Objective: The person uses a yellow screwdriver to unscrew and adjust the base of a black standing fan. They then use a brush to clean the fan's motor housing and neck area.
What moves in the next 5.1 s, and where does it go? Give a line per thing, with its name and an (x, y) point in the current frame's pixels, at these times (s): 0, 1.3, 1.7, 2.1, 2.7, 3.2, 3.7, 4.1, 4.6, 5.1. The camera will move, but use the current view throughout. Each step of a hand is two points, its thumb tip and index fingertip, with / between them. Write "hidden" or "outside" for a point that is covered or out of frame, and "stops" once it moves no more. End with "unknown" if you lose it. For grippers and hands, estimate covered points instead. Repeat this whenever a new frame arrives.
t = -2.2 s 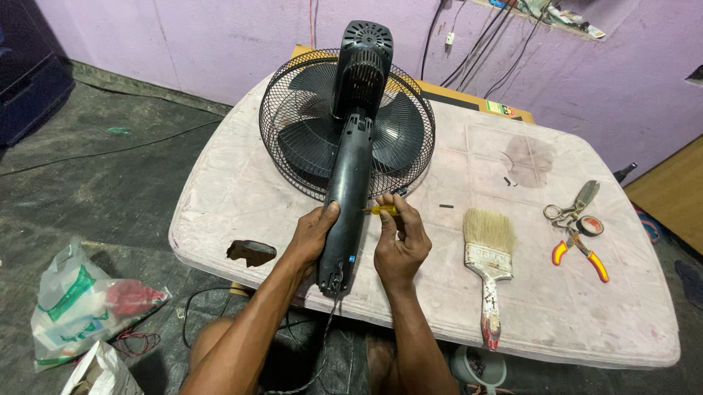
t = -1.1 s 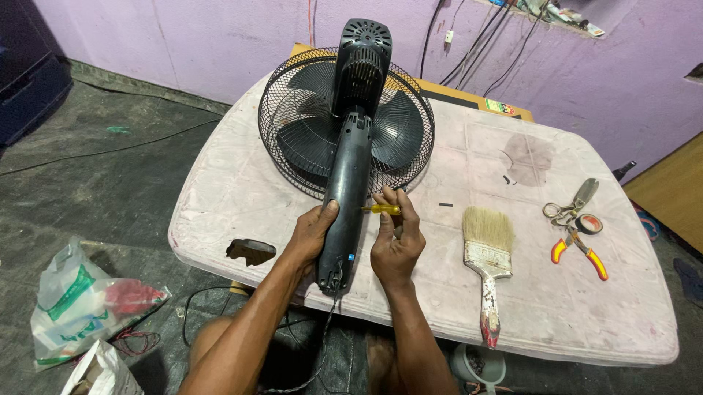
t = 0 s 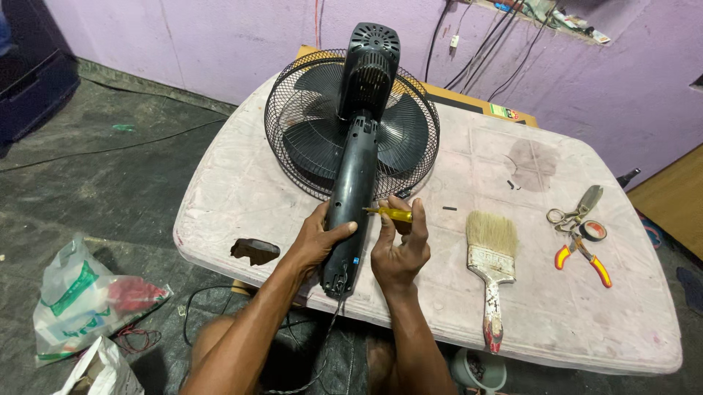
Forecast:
yellow screwdriver: (389, 212) (354, 210) (360, 206) (347, 207) stops
right hand: (386, 214)/(418, 200) (344, 214)/(366, 196) (353, 206)/(375, 193) (342, 216)/(350, 201) (341, 214)/(347, 203) (353, 211)/(357, 198) (350, 210)/(356, 194) (353, 210)/(355, 193) (353, 209)/(355, 194) (348, 213)/(357, 200)

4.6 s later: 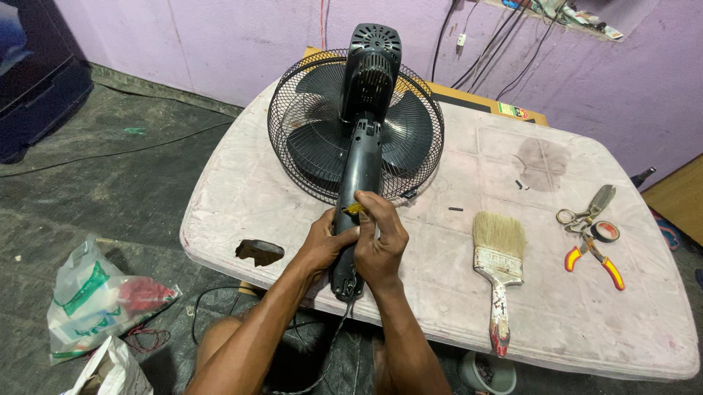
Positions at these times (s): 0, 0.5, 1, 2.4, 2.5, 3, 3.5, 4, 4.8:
black electric fan: (360, 145) (361, 143) (360, 146) (352, 141) (342, 140) (337, 134) (340, 134) (333, 132) (324, 155)
yellow screwdriver: (353, 208) (354, 210) (355, 212) (439, 207) (442, 210) (409, 252) (380, 251) (379, 247) (414, 248)
left hand: (361, 230)/(351, 211) (361, 230)/(352, 212) (361, 230)/(352, 211) (317, 234)/(298, 191) (275, 219)/(248, 184) (313, 228)/(300, 201) (261, 254)/(242, 242) (338, 207)/(338, 221) (310, 223)/(310, 242)
right hand: (357, 211)/(359, 196) (352, 215)/(360, 202) (353, 215)/(364, 199) (450, 210)/(472, 198) (454, 213)/(475, 202) (418, 210)/(415, 206) (379, 196)/(371, 207) (386, 196)/(378, 205) (443, 205)/(436, 208)

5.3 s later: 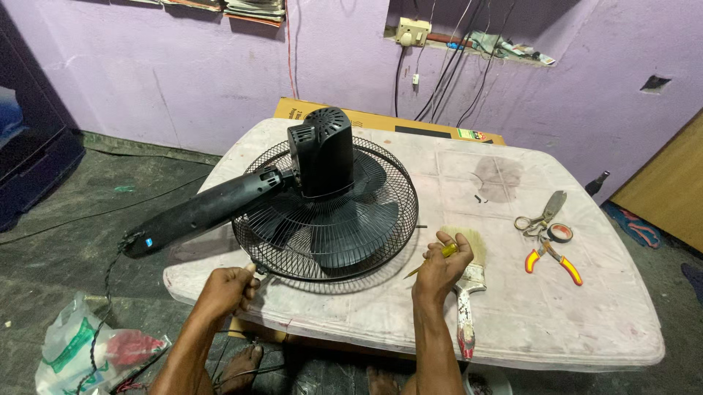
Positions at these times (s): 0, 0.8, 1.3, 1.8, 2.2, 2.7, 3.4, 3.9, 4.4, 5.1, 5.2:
yellow screwdriver: (437, 257) (412, 260) (359, 69) (343, 79) (339, 77) (335, 90) (323, 83) (335, 89) stops
left hand: (252, 270)/(255, 289) (286, 236)/(273, 218) (288, 236)/(277, 220) (287, 237)/(276, 222) (288, 236)/(277, 224) stops
right hand: (434, 246)/(456, 234) (414, 252)/(438, 240) (351, 61)/(372, 29) (332, 80)/(349, 47) (327, 79)/(344, 48) (324, 93)/(340, 64) (313, 80)/(316, 60) (323, 76)/(336, 65) (322, 81)/(331, 64) (318, 83)/(327, 64) (316, 84)/(329, 67)

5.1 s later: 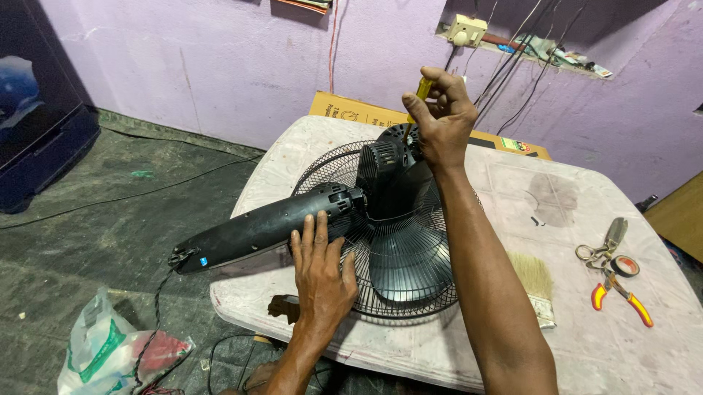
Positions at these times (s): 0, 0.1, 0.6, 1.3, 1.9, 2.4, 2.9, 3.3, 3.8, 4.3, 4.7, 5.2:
right hand: (409, 94)/(422, 74) (406, 94)/(422, 77) (409, 93)/(420, 72) (410, 94)/(420, 71) (411, 93)/(423, 67) (401, 93)/(423, 70) (413, 91)/(428, 69) (406, 96)/(427, 69) (413, 96)/(425, 75) (402, 102)/(414, 93) (409, 101)/(409, 95) (405, 106)/(411, 99)

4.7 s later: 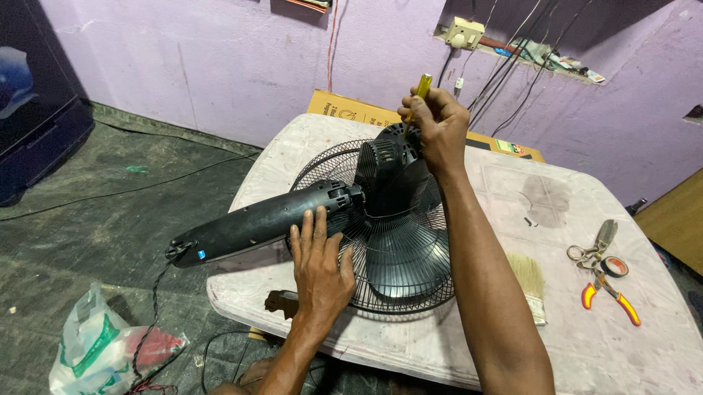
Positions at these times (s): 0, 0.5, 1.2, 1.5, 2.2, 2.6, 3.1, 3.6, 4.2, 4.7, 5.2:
right hand: (410, 100)/(410, 94) (406, 105)/(412, 98) (402, 112)/(409, 99) (420, 106)/(423, 83) (392, 110)/(402, 95) (391, 112)/(417, 104) (415, 99)/(411, 99) (404, 107)/(411, 99) (399, 112)/(409, 102) (417, 107)/(418, 89) (394, 115)/(403, 100)

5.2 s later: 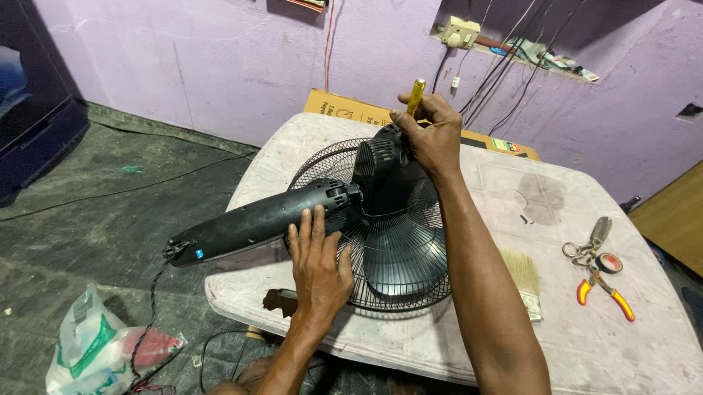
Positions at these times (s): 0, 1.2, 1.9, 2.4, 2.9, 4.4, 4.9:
yellow screwdriver: (413, 104) (368, 264) (366, 265) (366, 267) (359, 264) stops
wide paintbrush: (526, 305) (526, 305) (523, 289) (501, 273) (432, 267) (397, 74) (420, 75)
left hand: (347, 248)/(339, 237) (369, 259)/(384, 261) (366, 260)/(381, 263) (368, 260)/(383, 266) (359, 258)/(374, 263) stops
right hand: (392, 114)/(401, 99) (448, 262)/(452, 255) (532, 299)/(537, 281) (534, 313)/(521, 271) (409, 289)/(435, 220) (375, 73)/(422, 79) (392, 77)/(431, 85)

